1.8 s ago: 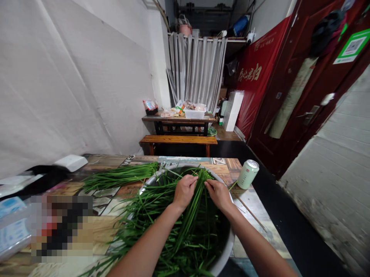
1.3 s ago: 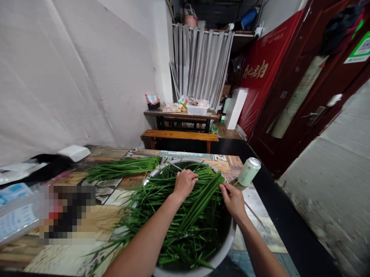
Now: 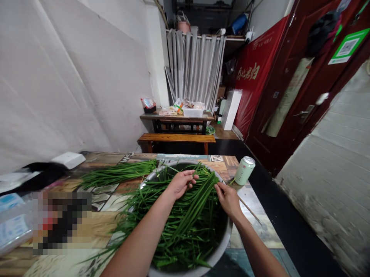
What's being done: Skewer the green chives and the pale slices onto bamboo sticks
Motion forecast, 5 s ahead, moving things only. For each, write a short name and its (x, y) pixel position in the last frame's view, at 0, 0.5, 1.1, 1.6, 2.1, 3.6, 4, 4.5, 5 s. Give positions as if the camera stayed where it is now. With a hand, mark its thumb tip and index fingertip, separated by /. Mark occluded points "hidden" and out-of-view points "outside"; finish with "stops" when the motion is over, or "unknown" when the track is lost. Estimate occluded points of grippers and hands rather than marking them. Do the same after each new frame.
bunch of green chives on a bamboo skewer: (200, 199) (206, 205) (205, 204) (202, 199) stops
left hand: (195, 177)/(197, 172) (195, 179)/(197, 179) (198, 176)/(200, 175) (198, 177)/(200, 173) (197, 173)/(199, 171) (203, 184)/(209, 180) (205, 183)/(210, 180) (200, 175)/(202, 171) (200, 176)/(203, 171)
right hand: (216, 186)/(214, 191) (225, 196)/(223, 202) (223, 194)/(221, 201) (218, 187)/(216, 194) stops

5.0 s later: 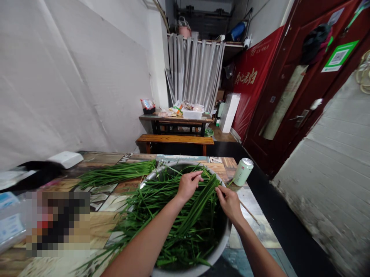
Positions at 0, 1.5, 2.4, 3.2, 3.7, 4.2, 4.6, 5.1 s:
bunch of green chives on a bamboo skewer: (202, 200) (208, 207) stops
left hand: (200, 176)/(203, 171) (202, 182)/(202, 183) (206, 177)/(208, 175) (207, 179)/(210, 176) (201, 180)/(204, 179) (202, 186)/(203, 185) (206, 181)/(208, 179) (204, 179)/(205, 178)
right hand: (217, 188)/(216, 196) (227, 196)/(231, 207) (221, 190)/(223, 200) (221, 191)/(224, 201) (223, 192)/(221, 197) (224, 195)/(223, 202) (222, 192)/(221, 199) (221, 191)/(219, 197)

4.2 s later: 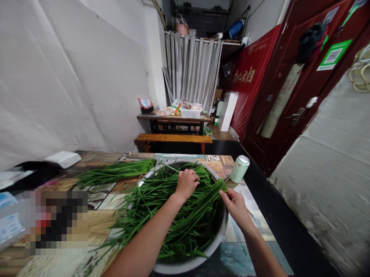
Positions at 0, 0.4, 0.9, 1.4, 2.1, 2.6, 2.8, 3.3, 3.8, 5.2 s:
left hand: (200, 183)/(200, 182) (203, 178)/(205, 176) (201, 177)/(202, 176) (202, 175)/(204, 173) (199, 173)/(202, 171) (204, 175)/(205, 174) (204, 175)/(206, 173) (205, 175)/(206, 173) (210, 182)/(213, 180) (202, 185)/(201, 185)

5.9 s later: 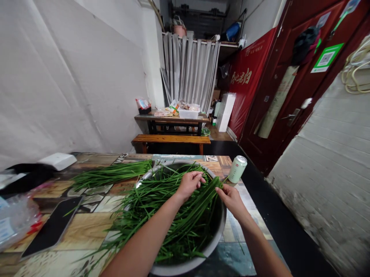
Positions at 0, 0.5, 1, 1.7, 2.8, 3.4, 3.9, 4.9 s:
left hand: (203, 175)/(206, 174) (203, 175)/(206, 174) (204, 178)/(208, 178) (194, 179)/(196, 178) (201, 176)/(206, 173) stops

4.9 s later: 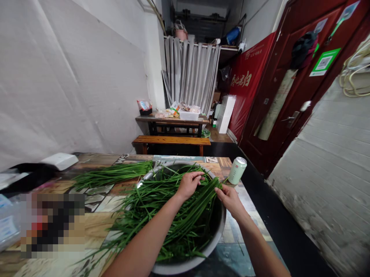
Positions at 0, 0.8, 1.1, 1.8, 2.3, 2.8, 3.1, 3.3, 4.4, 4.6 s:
left hand: (201, 176)/(205, 173) (207, 184)/(212, 182) (198, 182)/(200, 180) (204, 181)/(207, 179) (197, 182)/(200, 176) (205, 177)/(208, 173) (206, 177)/(209, 173) (205, 177)/(209, 173) (207, 183)/(215, 181) (211, 181)/(213, 172)
right hand: (215, 188)/(221, 195) (217, 188)/(217, 191) (223, 192)/(226, 197) (219, 190)/(224, 197) stops

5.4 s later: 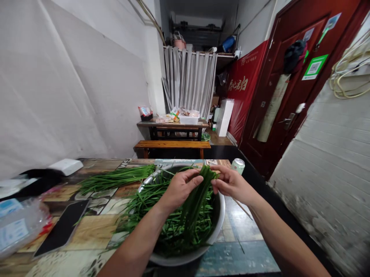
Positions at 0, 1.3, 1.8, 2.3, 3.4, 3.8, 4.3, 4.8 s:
bunch of green chives on a bamboo skewer: (198, 199) (207, 199) (209, 207) (206, 204) (206, 201) (206, 200) (205, 196) (205, 196)
left hand: (205, 181)/(209, 172) (203, 176)/(206, 174) (217, 221)/(218, 192) (181, 233)/(180, 228) (198, 186)/(199, 187) (201, 181)/(200, 182) (203, 173)/(203, 172) (203, 173)/(203, 173)
right hand: (212, 182)/(206, 170) (223, 186)/(220, 193) (229, 205)/(223, 199) (229, 195)/(226, 195) unknown

